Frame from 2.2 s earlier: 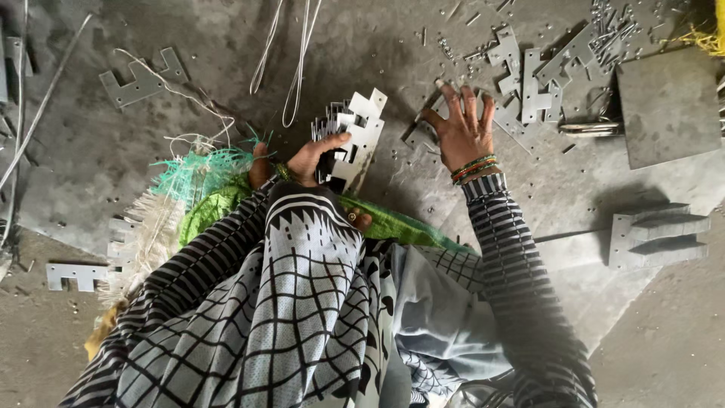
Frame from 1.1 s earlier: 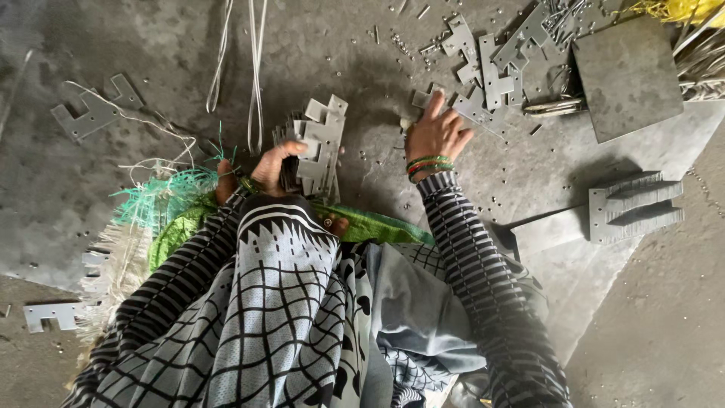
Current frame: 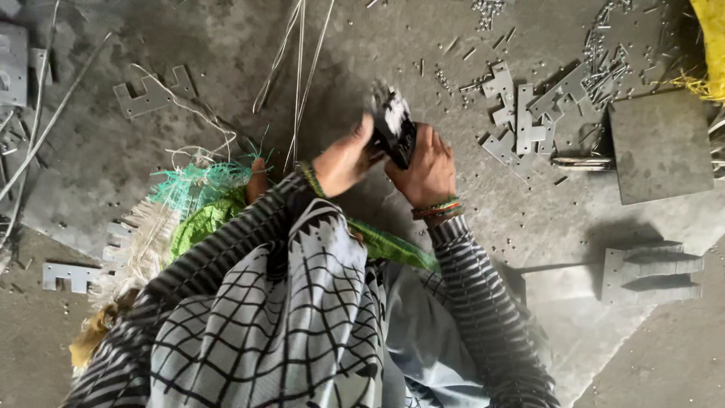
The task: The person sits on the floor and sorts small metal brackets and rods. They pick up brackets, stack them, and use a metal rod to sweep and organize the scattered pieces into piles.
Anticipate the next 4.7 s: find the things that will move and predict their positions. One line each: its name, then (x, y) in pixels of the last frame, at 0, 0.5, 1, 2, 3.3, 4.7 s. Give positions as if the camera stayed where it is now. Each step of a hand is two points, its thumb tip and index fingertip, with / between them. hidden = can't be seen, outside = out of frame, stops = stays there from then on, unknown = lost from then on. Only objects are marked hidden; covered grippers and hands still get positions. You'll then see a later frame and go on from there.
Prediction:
thick stack of notched metal brackets: (392, 125) (408, 133) (408, 129) (594, 302) hidden hidden
notched metal bracket: (561, 91) (561, 91) (561, 91) hidden (584, 121) hidden
left hand: (363, 120)/(394, 123) (384, 153)/(382, 102) (374, 142)/(385, 105) (562, 284)/(595, 270) (404, 196)/(411, 188) (379, 154)/(391, 165)
right hand: (389, 163)/(414, 132) (402, 158)/(458, 122) (389, 158)/(446, 123) (565, 309)/(635, 303) (509, 149)/(563, 122) (484, 159)/(483, 148)

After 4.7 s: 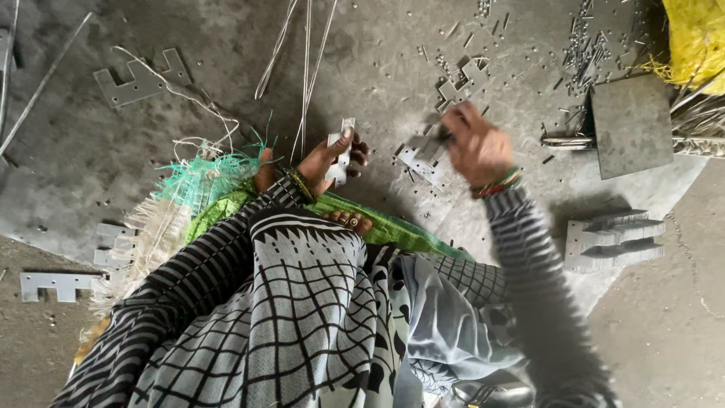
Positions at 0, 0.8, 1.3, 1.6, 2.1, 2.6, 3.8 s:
thin stack of notched metal brackets: (341, 153) (349, 152) (338, 154) (349, 163) (340, 155) (339, 137) (328, 140)
notched metal bracket: (461, 82) (461, 82) (461, 82) (461, 82) (462, 114) hidden hidden
notched metal bracket: (421, 164) (421, 164) (430, 182) (398, 171) hidden hidden hidden
left hand: (349, 134)/(361, 145) (341, 131)/(369, 154) (349, 134)/(357, 144) (345, 136)/(361, 164) (347, 145)/(363, 155) (344, 130)/(363, 134) (329, 116)/(346, 129)
right hand: (450, 135)/(449, 125) (437, 167)/(448, 144) (433, 186)/(463, 170) (420, 158)/(428, 150) (479, 109)/(479, 97) outside (455, 104)/(488, 85)

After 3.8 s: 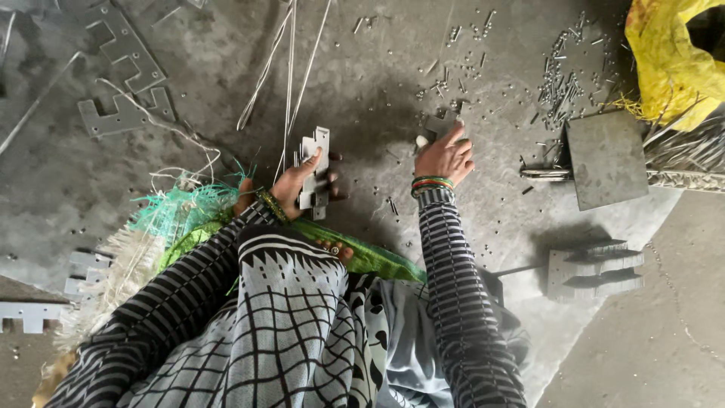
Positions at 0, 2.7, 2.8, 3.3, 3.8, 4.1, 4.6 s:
thin stack of notched metal brackets: (315, 172) (319, 166) (321, 165) (364, 146) (383, 148) (378, 143) (535, 242)
left hand: (316, 149)/(333, 161) (321, 147)/(332, 152) (324, 148)/(334, 154) (372, 149)/(362, 132) (358, 159)/(366, 135) (367, 153)/(367, 125) (363, 174)/(373, 154)
right hand: (439, 138)/(470, 121) (677, 152)/(659, 137) (648, 151)/(626, 140) (387, 174)/(391, 159) (388, 169)/(421, 135) (389, 161)/(401, 133) (527, 249)/(535, 237)

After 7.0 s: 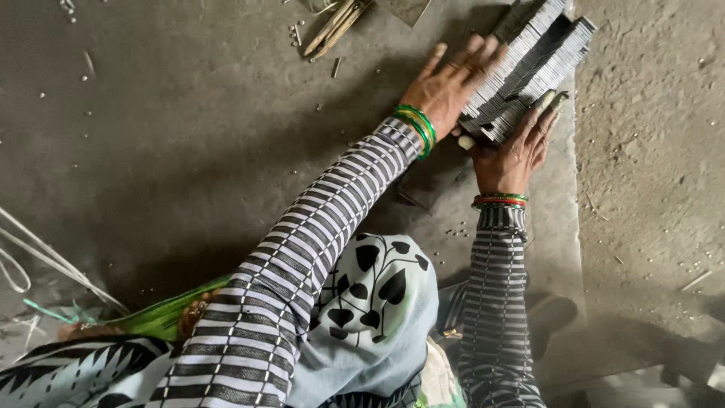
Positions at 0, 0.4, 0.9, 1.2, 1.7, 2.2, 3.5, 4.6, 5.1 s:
long row of stacked metal brackets: (527, 68) (524, 73) (522, 68) (522, 32) (519, 6) stops
left hand: (455, 117)/(497, 54) (450, 145)/(486, 41) (436, 150)/(473, 58) (171, 215)/(182, 165) (51, 249)/(12, 238) outside (84, 200)/(38, 170) (114, 145)/(79, 131) (102, 142)/(69, 120)
right hand: (463, 144)/(544, 106) (464, 139)/(538, 112) (468, 137)/(538, 108) (469, 88)/(543, 43) (194, 247)/(159, 227) (183, 216)/(157, 193) (29, 47)/outside unknown

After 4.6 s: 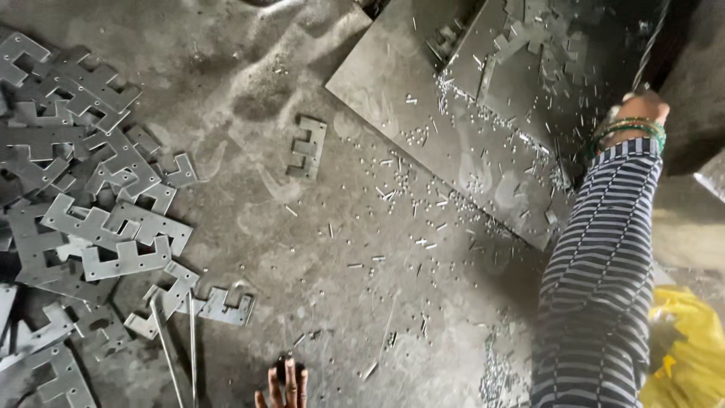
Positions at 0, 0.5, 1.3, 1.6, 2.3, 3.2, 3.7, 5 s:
long twisted metal rod: (654, 40) (597, 97) (562, 31) (538, 109) (515, 160) (552, 143) (531, 294) (567, 193)
loose heap of notched metal brackets: (538, 51) (538, 51) (507, 63) (527, 92) (491, 145) (492, 144) (511, 184) (510, 177)
left hand: (296, 376)/(299, 358) (300, 379)/(307, 352) (302, 380)/(312, 346) (298, 383)/(310, 348) (300, 366)/(309, 333) (304, 374)/(314, 342) stops
right hand: (656, 90)/(627, 94) (549, 184)/(550, 194) (540, 88)/(551, 90) (514, 197)/(518, 194) (479, 263)/(479, 249) (520, 245)/(525, 247) outside/(478, 401) (556, 237)/(554, 229)

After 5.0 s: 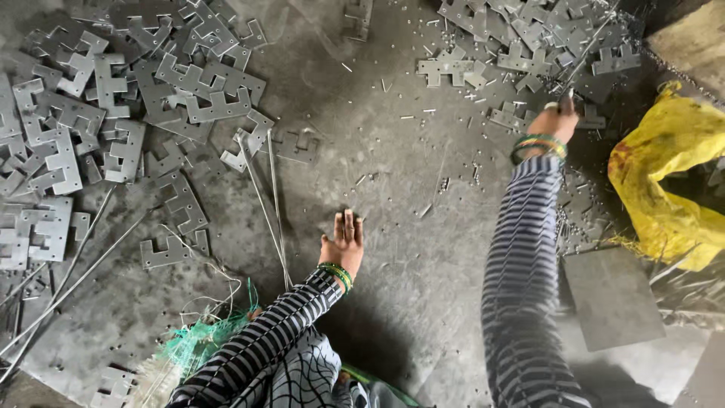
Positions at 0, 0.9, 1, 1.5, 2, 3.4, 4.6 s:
long twisted metal rod: (591, 45) (557, 48) (550, 79) (509, 294) (570, 52) (591, 117) outside
loose heap of notched metal brackets: (532, 40) (538, 16) (546, 18) (555, 117) (524, 60) (515, 124) (481, 176)
left hand: (352, 245)/(357, 217) (354, 236)/(358, 210) (352, 236)/(360, 210) (357, 286)/(355, 225) (356, 284)/(355, 222) (354, 257)/(350, 230) (333, 295)/(323, 280)
right hand: (581, 94)/(579, 88) (536, 121)/(536, 128) (508, 187)/(515, 177) outside (547, 116)/(542, 116) (590, 211)/(569, 208) outside

